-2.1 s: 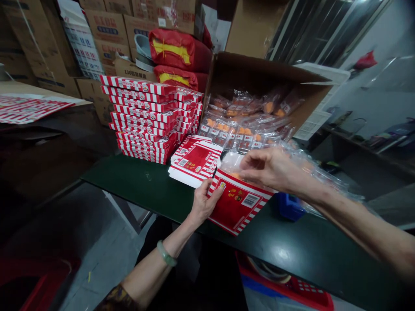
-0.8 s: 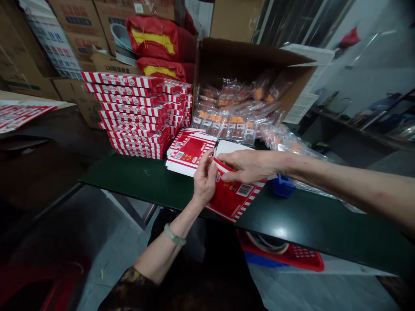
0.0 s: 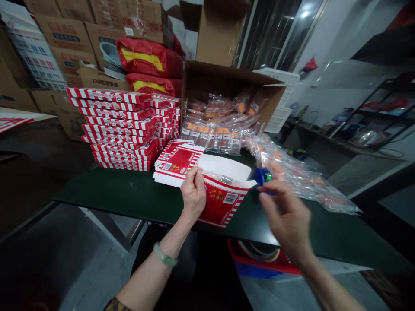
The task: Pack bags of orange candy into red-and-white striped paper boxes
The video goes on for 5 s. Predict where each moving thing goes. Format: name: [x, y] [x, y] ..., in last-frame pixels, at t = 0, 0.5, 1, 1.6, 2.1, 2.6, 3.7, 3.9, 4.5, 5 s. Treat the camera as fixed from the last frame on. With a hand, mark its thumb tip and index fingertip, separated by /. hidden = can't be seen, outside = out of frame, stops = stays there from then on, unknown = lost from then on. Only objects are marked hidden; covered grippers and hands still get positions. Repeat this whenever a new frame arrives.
red-and-white striped paper box: [220, 194] [222, 192] [225, 196] [226, 199] [228, 200] [227, 200] [228, 201] [228, 200] [232, 184] [232, 186]
left hand: [200, 174]/[203, 172] [206, 172]/[203, 173] [208, 175]/[208, 174] [215, 182]/[218, 176] [214, 189]/[213, 185] [217, 176]/[216, 176] [213, 188]/[218, 181] [223, 196]/[219, 180] [225, 179]/[227, 175] [225, 179]/[226, 174]
right hand: [264, 192]/[265, 186] [240, 188]/[243, 180] [246, 185]/[251, 177] [251, 190]/[245, 175] [240, 201]/[235, 189] [241, 195]/[233, 189] [247, 205]/[239, 182] [248, 200]/[248, 187] [278, 180]/[278, 183] [277, 184]/[276, 186]

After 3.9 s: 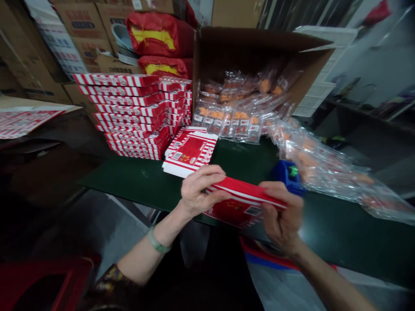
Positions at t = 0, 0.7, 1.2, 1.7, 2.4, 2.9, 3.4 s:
red-and-white striped paper box: [240, 202] [246, 182] [246, 184] [246, 187] [255, 193] [253, 201] [295, 237]
left hand: [233, 198]/[229, 178] [238, 175]/[240, 170] [238, 175]/[239, 170] [237, 180]/[234, 175] [251, 201]/[255, 200] [255, 211]/[262, 212] [272, 298]/[275, 306]
right hand: [267, 203]/[269, 189] [306, 175]/[306, 179] [305, 181]/[303, 182] unknown

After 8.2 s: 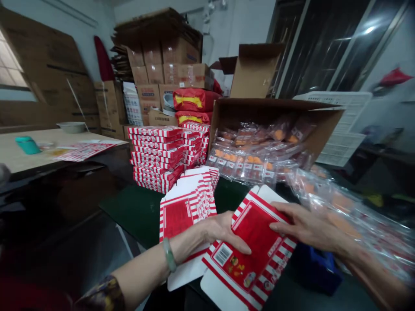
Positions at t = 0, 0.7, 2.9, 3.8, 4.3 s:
red-and-white striped paper box: [252, 246] [261, 205] [246, 184] [207, 173] [222, 223]
bunch of flat striped box blanks: [183, 225] [183, 225] [183, 225] [247, 224] [238, 201]
right hand: [267, 224]/[259, 218] [275, 230]/[305, 218] [283, 228]/[294, 223] [252, 222]/[265, 219] [241, 212]/[253, 198]

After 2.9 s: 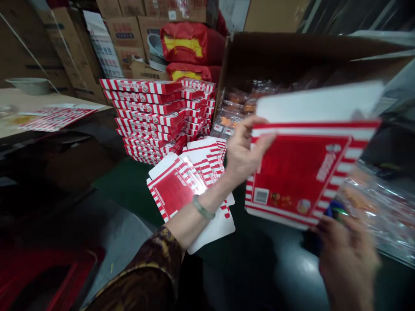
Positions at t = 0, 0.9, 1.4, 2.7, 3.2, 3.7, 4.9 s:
red-and-white striped paper box: [305, 164] [247, 148] [251, 211] [260, 220] [262, 223] [262, 226] [272, 236]
bunch of flat striped box blanks: [183, 195] [272, 204] [279, 184] stops
left hand: [278, 134]/[264, 123] [217, 124]/[194, 112] [242, 190]/[235, 174] [240, 189]/[239, 186] [255, 199]/[245, 188] [256, 197]/[251, 191] [268, 208]/[263, 199]
right hand: [322, 213]/[333, 205] [274, 201]/[286, 197] [278, 198]/[294, 180] [309, 208]/[288, 201] [288, 215]/[276, 189] [280, 218]/[270, 211] [318, 236]/[322, 237]

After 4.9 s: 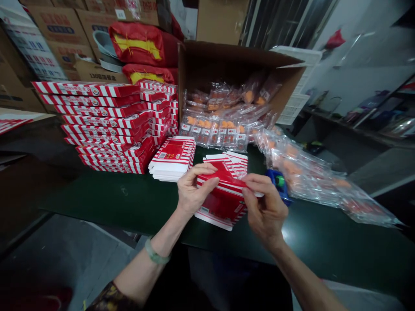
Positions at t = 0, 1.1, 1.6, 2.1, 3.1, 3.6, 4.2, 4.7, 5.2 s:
red-and-white striped paper box: [222, 199] [226, 198] [226, 200] [237, 207] [240, 207] [233, 197] [226, 196] [213, 181] [210, 176]
left hand: [218, 180]/[214, 175] [220, 176]/[213, 170] [220, 176]/[215, 171] [248, 201]/[243, 190] [254, 211]/[239, 199] [243, 206]/[236, 204] [235, 204]/[217, 177] [223, 175]/[219, 174] [212, 156]/[211, 155]
right hand: [250, 191]/[249, 189] [242, 186]/[241, 190] [247, 189]/[246, 204] [245, 191]/[245, 199] [251, 201]/[236, 178] [239, 206]/[226, 182] [227, 202]/[208, 184] [225, 178]/[234, 183] [226, 162]/[225, 155]

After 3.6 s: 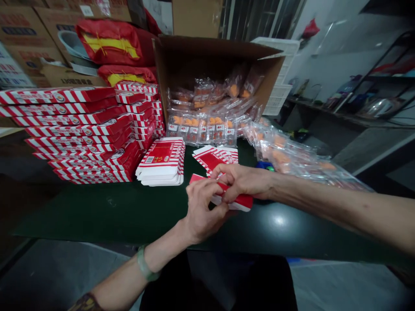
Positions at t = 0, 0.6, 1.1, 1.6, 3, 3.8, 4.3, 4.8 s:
red-and-white striped paper box: [222, 195] [212, 196] [200, 182] [197, 176] [202, 178] [198, 187] [192, 191] [194, 187]
left hand: [233, 202]/[225, 202] [222, 203]/[202, 177] [209, 174]/[206, 173] [198, 155]/[197, 155] [207, 168]/[210, 165] [215, 178]/[213, 180] [207, 173]/[222, 164] [199, 165]/[216, 163]
right hand: [228, 205]/[213, 181] [212, 203]/[193, 186] [212, 177]/[222, 181] [212, 161]/[210, 153] [218, 164]/[211, 154] [210, 187]/[219, 165] [201, 184]/[205, 162] [203, 174]/[206, 171]

